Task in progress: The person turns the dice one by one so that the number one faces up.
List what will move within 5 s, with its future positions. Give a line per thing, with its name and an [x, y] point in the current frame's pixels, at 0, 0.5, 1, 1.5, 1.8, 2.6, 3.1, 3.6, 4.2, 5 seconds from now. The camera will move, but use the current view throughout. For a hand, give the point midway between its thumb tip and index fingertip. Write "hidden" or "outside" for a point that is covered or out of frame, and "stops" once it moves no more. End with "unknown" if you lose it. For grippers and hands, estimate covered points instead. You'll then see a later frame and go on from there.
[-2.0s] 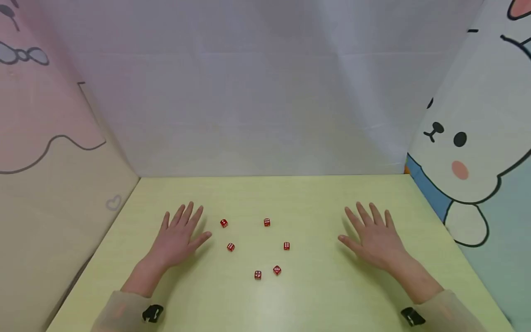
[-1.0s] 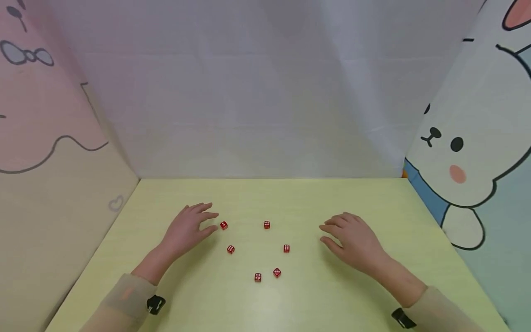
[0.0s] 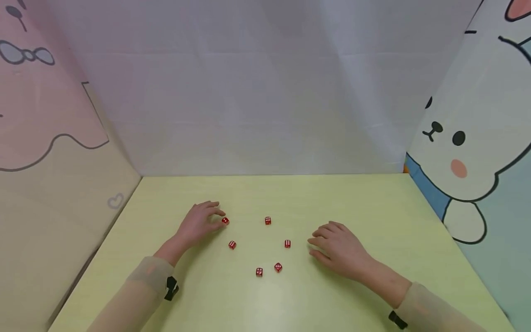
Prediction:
red die with white pips: [287, 243] [287, 243] [287, 243] [287, 243] [288, 241] [288, 241] [310, 235] [317, 233] stops

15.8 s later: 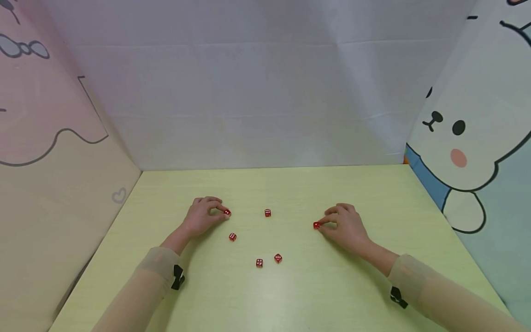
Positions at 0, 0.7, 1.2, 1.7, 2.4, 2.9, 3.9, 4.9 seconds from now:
red die with white pips: [316, 225] [316, 225] [316, 225] [316, 226] [319, 215] [317, 209] [312, 207] [312, 208]
right hand: [319, 227] [319, 227] [317, 227] [316, 227] [318, 216] [316, 210] stops

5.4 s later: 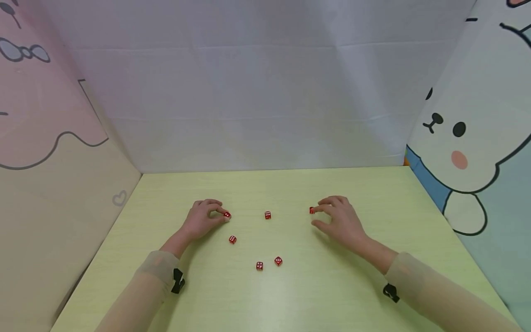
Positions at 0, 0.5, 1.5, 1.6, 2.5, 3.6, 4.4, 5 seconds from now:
red die with white pips: [267, 215] [267, 215] [267, 215] [268, 215] [268, 215] [267, 215] [277, 214] [306, 221]
right hand: [311, 218] [292, 221] [269, 215] [268, 214] [268, 215] [266, 216] [278, 217] [305, 222]

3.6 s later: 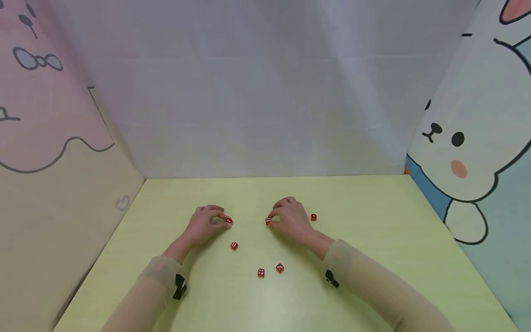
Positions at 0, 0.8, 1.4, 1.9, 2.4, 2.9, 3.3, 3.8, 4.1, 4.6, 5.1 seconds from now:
red die with white pips: [269, 221] [279, 220] [308, 227] [320, 236] stops
right hand: [268, 222] [280, 222] [308, 228] [321, 238] stops

